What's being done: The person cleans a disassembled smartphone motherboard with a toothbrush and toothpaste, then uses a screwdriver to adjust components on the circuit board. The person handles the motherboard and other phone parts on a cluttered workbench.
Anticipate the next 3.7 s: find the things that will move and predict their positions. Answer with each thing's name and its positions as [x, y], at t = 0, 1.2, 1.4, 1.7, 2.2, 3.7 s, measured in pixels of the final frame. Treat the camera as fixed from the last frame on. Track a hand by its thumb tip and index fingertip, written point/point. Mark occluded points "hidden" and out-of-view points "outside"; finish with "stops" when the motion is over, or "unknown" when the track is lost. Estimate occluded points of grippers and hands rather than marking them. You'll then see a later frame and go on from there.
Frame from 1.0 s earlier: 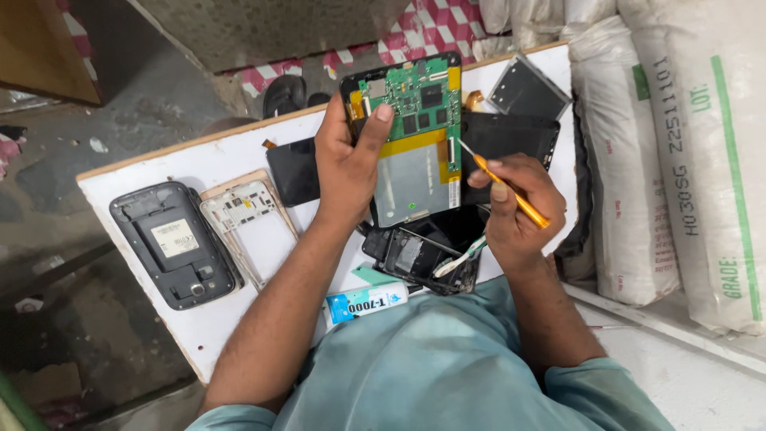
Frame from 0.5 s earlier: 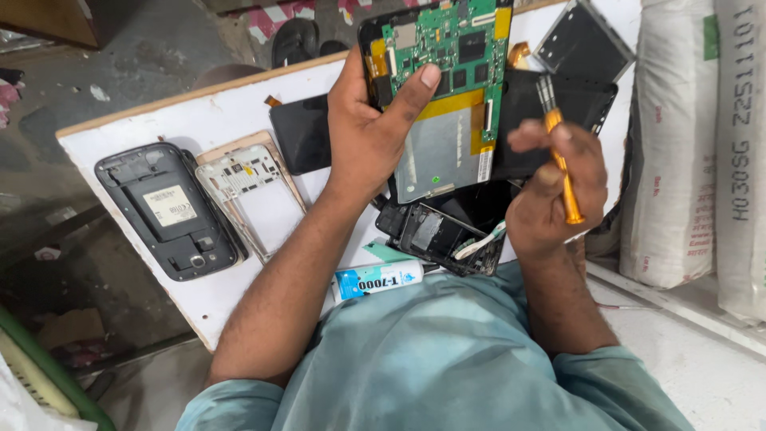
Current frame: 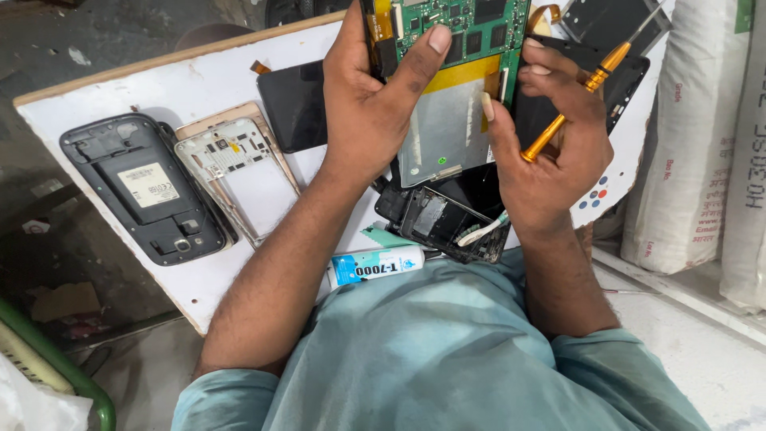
orange precision screwdriver: [590, 86] [595, 91] [594, 90] [590, 90] [570, 85] [578, 200]
left hand: [439, 40]/[424, 23] [436, 45]/[426, 56] [437, 45]/[427, 42] [440, 45]/[429, 49] [439, 44]/[432, 49] [414, 40]/[420, 74]
right hand: [483, 97]/[533, 72] [508, 96]/[538, 78] [508, 94]/[538, 76] [502, 98]/[532, 81] [469, 121]/[525, 69] [653, 253]/[597, 175]

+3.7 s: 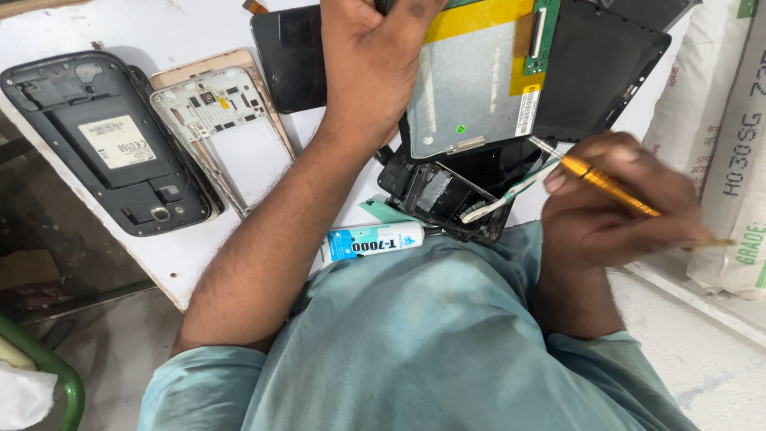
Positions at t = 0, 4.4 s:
orange precision screwdriver: [601, 181] [683, 128]
right hand: [677, 240]/[624, 156] [691, 159]/[697, 110]

